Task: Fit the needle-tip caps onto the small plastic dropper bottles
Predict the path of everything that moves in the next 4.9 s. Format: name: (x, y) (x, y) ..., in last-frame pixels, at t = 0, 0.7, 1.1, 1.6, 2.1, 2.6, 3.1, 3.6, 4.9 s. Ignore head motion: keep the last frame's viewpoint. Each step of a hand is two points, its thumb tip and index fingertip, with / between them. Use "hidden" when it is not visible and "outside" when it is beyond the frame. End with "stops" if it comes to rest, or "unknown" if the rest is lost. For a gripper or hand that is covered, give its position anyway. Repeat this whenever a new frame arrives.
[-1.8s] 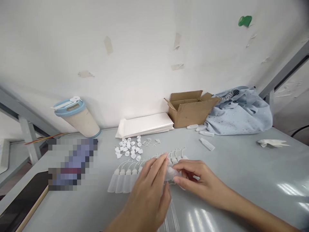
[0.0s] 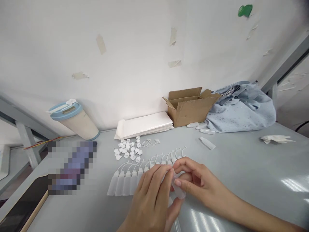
translucent plastic dropper bottle: (178, 188) (188, 223) (183, 221) (181, 215) stops
translucent plastic dropper bottle: (208, 143) (208, 143) (208, 143) (208, 143) (205, 140) (200, 142) (181, 161) (177, 176) (179, 184)
white needle-tip cap with tether: (173, 173) hidden hidden (176, 199) stops
white needle-tip cap with tether: hidden hidden hidden hidden hidden (143, 141) (146, 151) (164, 169) (172, 170)
left hand: (175, 190)/(175, 173) outside/(181, 211) outside/(180, 207) (153, 165)/(156, 160) (147, 151)/(147, 145) (140, 153)/(145, 141) (141, 155)/(146, 151) (165, 172)/(167, 178) (167, 183)/(169, 170)
right hand: (174, 181)/(173, 174) outside/(203, 226) outside/(193, 222) (194, 156)/(198, 165) (207, 141)/(204, 137) (203, 144)/(197, 139) (182, 163)/(176, 156) (178, 181)/(170, 171) (174, 180)/(173, 172)

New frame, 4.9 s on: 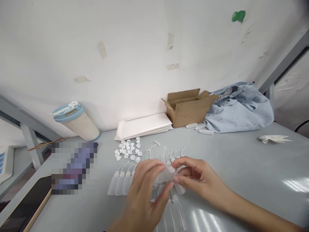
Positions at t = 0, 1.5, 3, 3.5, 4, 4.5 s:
translucent plastic dropper bottle: (176, 182) (191, 217) (192, 224) stops
translucent plastic dropper bottle: (206, 131) (206, 131) (175, 160) (174, 170) (175, 175) (176, 176)
white needle-tip cap with tether: (170, 169) (183, 195) (182, 198) stops
white needle-tip cap with tether: (149, 151) (149, 151) (156, 160) (162, 166) (166, 168) (168, 169)
left hand: (166, 181)/(167, 169) (205, 231)/(188, 202) (154, 162)/(156, 161) (160, 168)/(161, 164) (166, 170)/(165, 164) (171, 175)/(171, 171)
right hand: (172, 179)/(171, 171) (196, 210)/(199, 216) (174, 159)/(170, 151) (175, 169)/(171, 159) (175, 174)/(170, 165) (173, 179)/(168, 167)

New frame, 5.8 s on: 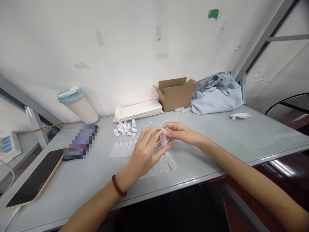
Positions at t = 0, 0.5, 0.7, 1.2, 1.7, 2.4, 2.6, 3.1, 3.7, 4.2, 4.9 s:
translucent plastic dropper bottle: (164, 139) (171, 151) (175, 157) (178, 164) (176, 161) stops
translucent plastic dropper bottle: (186, 110) (186, 110) (186, 110) (186, 110) (186, 110) (186, 111) (186, 111) (176, 120) (169, 125) (167, 127) (166, 129)
white needle-tip cap with tether: (163, 131) (172, 141) (174, 148) hidden hidden (172, 151) stops
white needle-tip cap with tether: hidden (145, 126) (145, 126) (145, 126) (145, 126) (145, 125) (146, 126) (145, 123) (151, 127) (156, 128) (160, 128)
left hand: (167, 144)/(166, 131) (174, 158)/(176, 143) (179, 165)/(178, 150) (184, 175)/(178, 159) (179, 168)/(175, 157) (144, 128)/(146, 131) (146, 129)/(147, 134) (143, 126)/(146, 125) (150, 133)/(153, 128) (155, 136)/(158, 131) (158, 140)/(163, 130)
right hand: (163, 132)/(159, 135) (171, 146)/(170, 147) (174, 152)/(174, 152) (179, 157)/(179, 159) (177, 156)/(176, 159) (183, 112)/(182, 108) (181, 115)/(180, 112) (173, 121)/(169, 117) (167, 127)/(162, 120) (166, 128)/(161, 124) (165, 130)/(163, 128)

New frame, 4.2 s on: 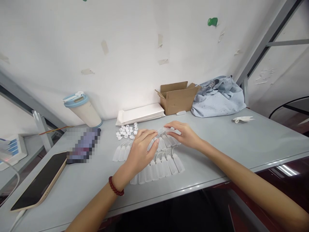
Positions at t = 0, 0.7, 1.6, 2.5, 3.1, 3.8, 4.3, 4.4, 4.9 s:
translucent plastic dropper bottle: (169, 130) (168, 133) (168, 136) (176, 152) (188, 165) (185, 163) stops
white needle-tip cap with tether: (158, 132) (162, 132) (164, 131) (175, 143) hidden hidden (180, 154) stops
left hand: (157, 140)/(160, 134) (160, 143)/(165, 134) (162, 145)/(168, 135) (178, 160)/(179, 145) (193, 174)/(190, 161) (189, 171)/(186, 162) (152, 130)/(156, 129) (152, 131)/(156, 131) (146, 127)/(150, 128)
right hand: (168, 132)/(163, 128) (167, 134)/(165, 131) (166, 136)/(164, 130) (179, 150)/(175, 151) (192, 160)/(194, 161) (189, 159)/(190, 160) (178, 119)/(176, 117) (178, 118)/(177, 114) (177, 116)/(177, 112)

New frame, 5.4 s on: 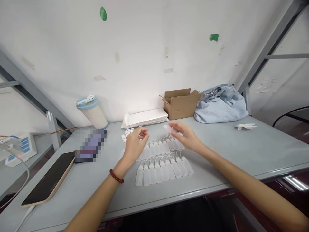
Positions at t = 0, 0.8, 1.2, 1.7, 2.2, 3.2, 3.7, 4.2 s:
translucent plastic dropper bottle: (171, 130) (167, 140) (169, 138) (171, 135) (171, 133) (166, 139) (171, 139) (174, 141)
white needle-tip cap with tether: (148, 135) (161, 138) (164, 136) (166, 131) (166, 130) (160, 135) (163, 138) (165, 141)
left hand: (149, 134)/(149, 131) (160, 139)/(162, 139) (162, 141)/(167, 141) (141, 135)/(144, 134) (143, 141)/(144, 142) (161, 135)/(161, 134) (163, 138)/(162, 137) (165, 140)/(163, 150)
right hand: (171, 131)/(169, 125) (165, 144)/(161, 139) (167, 142)/(161, 134) (168, 139)/(165, 131) (169, 138)/(166, 130) (165, 145)/(161, 139) (167, 142)/(164, 135) (169, 144)/(169, 143)

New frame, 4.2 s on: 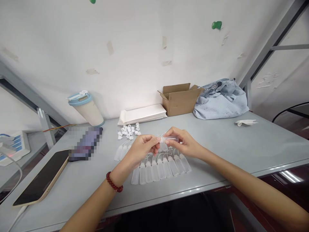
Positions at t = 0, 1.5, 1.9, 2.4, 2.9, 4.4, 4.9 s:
left hand: (162, 138)/(160, 148) (167, 146)/(166, 147) (167, 143)/(166, 154) (168, 146)/(167, 147) (165, 139)/(168, 153) (167, 143)/(164, 149) (165, 140)/(164, 154)
right hand: (165, 141)/(166, 141) (166, 137)/(169, 141) (166, 138)/(170, 141) (166, 136)/(169, 139) (166, 139)/(168, 140) (168, 137)/(166, 140) (168, 136)/(166, 139)

